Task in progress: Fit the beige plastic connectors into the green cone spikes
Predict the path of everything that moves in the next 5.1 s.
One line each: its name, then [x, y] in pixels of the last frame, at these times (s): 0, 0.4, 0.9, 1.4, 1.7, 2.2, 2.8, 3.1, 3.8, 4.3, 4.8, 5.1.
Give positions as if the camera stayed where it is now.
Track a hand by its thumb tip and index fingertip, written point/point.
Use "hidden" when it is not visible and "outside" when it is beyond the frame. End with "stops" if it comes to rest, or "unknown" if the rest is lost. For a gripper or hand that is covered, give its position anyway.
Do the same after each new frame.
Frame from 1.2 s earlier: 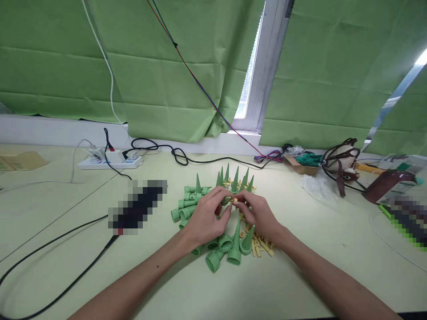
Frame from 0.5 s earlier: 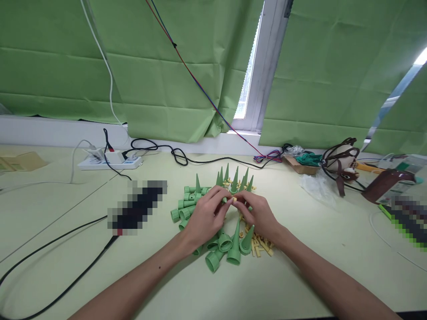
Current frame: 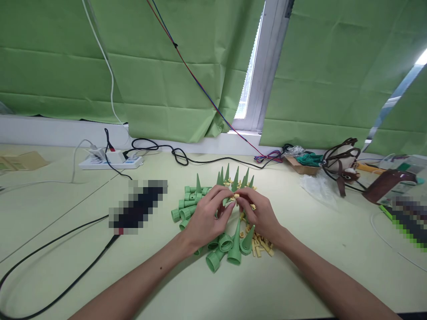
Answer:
left hand: [233, 205]/[238, 197] [231, 203]/[237, 200] [229, 203]/[237, 202] [232, 206]/[238, 204] [228, 207]/[240, 204] [228, 208]/[240, 206] [227, 209]/[239, 210] [226, 209]/[239, 210] [231, 204]/[233, 196] [230, 208]/[234, 196] [229, 205]/[233, 201] [239, 222]/[234, 230]
right hand: [240, 197]/[234, 196] [239, 198]/[235, 200] [239, 198]/[238, 205] [240, 198]/[241, 208] [240, 198]/[242, 209] [239, 198]/[246, 212] [237, 196]/[248, 212] [237, 196]/[248, 212] [240, 195]/[240, 201] [235, 206]/[231, 198] [238, 193]/[241, 197] [234, 189]/[234, 191]

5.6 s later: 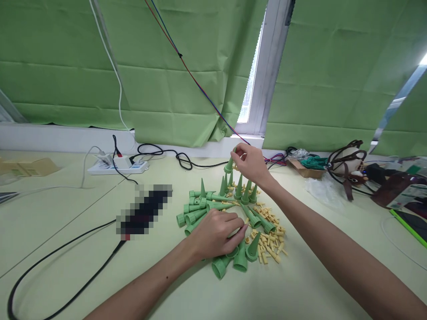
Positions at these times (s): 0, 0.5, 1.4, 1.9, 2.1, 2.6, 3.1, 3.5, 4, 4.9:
green cone spike: [222, 188] [222, 188] [222, 188] [222, 188] [222, 189] [224, 185] [226, 194] [220, 189] [221, 190] [225, 200]
left hand: [244, 227]/[235, 236] [245, 226]/[235, 237] [246, 227]/[235, 236] [246, 227]/[235, 237] [246, 228]/[234, 238] [229, 202]/[230, 199] [230, 202]/[227, 206] [227, 196]/[226, 196] [228, 197]/[227, 196] [232, 201]/[226, 212]
right hand: [234, 153]/[235, 158] [228, 163]/[229, 167] [222, 170]/[223, 174] [223, 178]/[223, 181] [222, 177]/[222, 181] [225, 174]/[225, 178] [225, 180]/[229, 185] [234, 185]/[233, 187] [245, 201]/[234, 202] [240, 202]/[233, 202]

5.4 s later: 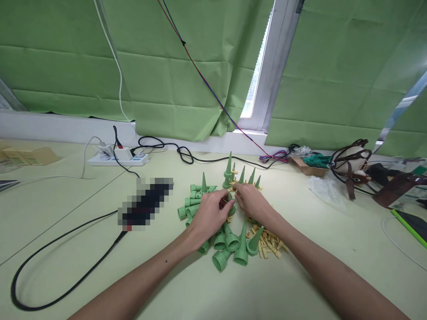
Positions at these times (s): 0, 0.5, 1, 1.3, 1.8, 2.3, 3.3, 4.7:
beige plastic connector: [233, 186] [233, 187] [237, 199] [243, 194] [240, 196] stops
left hand: [234, 200]/[230, 208] [234, 201]/[230, 208] [236, 202]/[234, 198] [235, 198]/[231, 192] [238, 201]/[238, 202] [235, 202]/[239, 204] [233, 201]/[238, 199] [232, 194]/[227, 201]
right hand: [239, 195]/[236, 197] [237, 191]/[231, 194] [240, 199]/[236, 202] [248, 192]/[243, 194] [247, 195]/[242, 196] [246, 197]/[239, 198] [241, 199]/[241, 204] [242, 197]/[241, 201]

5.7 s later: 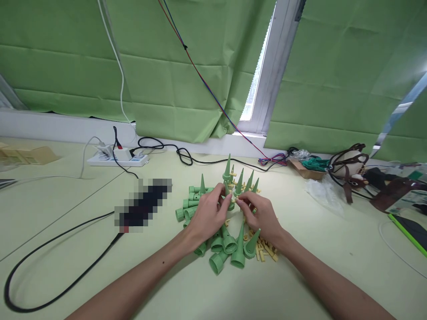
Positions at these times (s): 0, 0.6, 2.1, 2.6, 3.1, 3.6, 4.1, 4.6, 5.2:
green cone spike: [230, 204] [230, 202] [232, 199] [236, 197] [234, 195] [233, 194] [235, 195] [235, 194] [232, 199]
beige plastic connector: [237, 200] [238, 198] [239, 195] [245, 191] [243, 195] [243, 194] [243, 193] [243, 192] [241, 196]
left hand: [233, 195]/[227, 202] [234, 196]/[229, 201] [234, 204]/[239, 194] [232, 193]/[232, 201] [227, 187]/[231, 219] [228, 188]/[237, 214] [232, 188]/[240, 210] [232, 189]/[240, 207] [233, 188]/[234, 209]
right hand: [239, 201]/[237, 205] [239, 200]/[239, 206] [243, 195]/[243, 203] [249, 195]/[245, 197] [247, 198]/[243, 200] [248, 198]/[242, 199] [248, 198]/[243, 195] [248, 197]/[242, 195] [246, 199]/[240, 201]

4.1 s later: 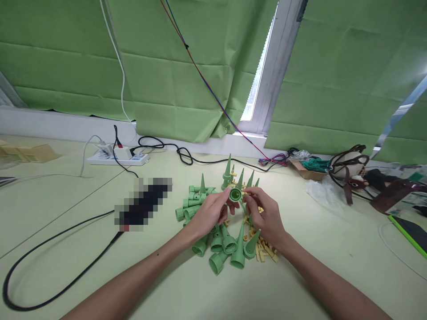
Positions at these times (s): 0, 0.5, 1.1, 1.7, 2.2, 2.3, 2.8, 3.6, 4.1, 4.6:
green cone spike: [235, 195] [235, 194] [232, 199] [234, 195] [232, 199] [232, 199] [235, 197] [235, 201] [237, 198] [239, 202]
left hand: [233, 188]/[240, 210] [232, 189]/[240, 207] [233, 188]/[234, 209] [241, 206]/[236, 207] [236, 205]/[240, 200] [235, 204]/[240, 199] [230, 200]/[228, 196] [236, 191]/[232, 207] [239, 203]/[236, 201] [234, 205]/[240, 201]
right hand: [248, 198]/[243, 195] [248, 197]/[242, 195] [246, 199]/[240, 201] [244, 198]/[243, 203] [243, 197]/[242, 204] [242, 197]/[241, 204] [243, 197]/[241, 205] [245, 197]/[240, 199] [247, 196]/[246, 207] [246, 196]/[252, 210]

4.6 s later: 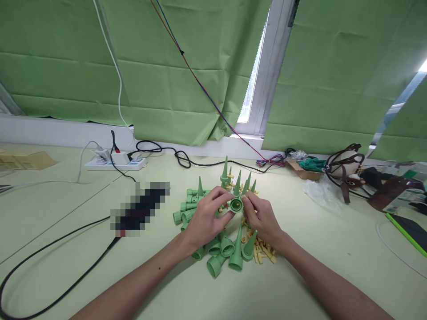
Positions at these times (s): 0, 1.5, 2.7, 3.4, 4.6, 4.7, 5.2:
left hand: [232, 207]/[237, 203] [236, 199]/[231, 211] [235, 205]/[237, 196] [236, 197]/[233, 208] [232, 204]/[229, 210] [233, 203]/[229, 213] [230, 192]/[224, 213]
right hand: [243, 198]/[249, 212] [239, 201]/[243, 213] [243, 197]/[249, 211] [244, 197]/[241, 205] [244, 197]/[246, 213] [244, 198]/[246, 214] [241, 200]/[239, 211]

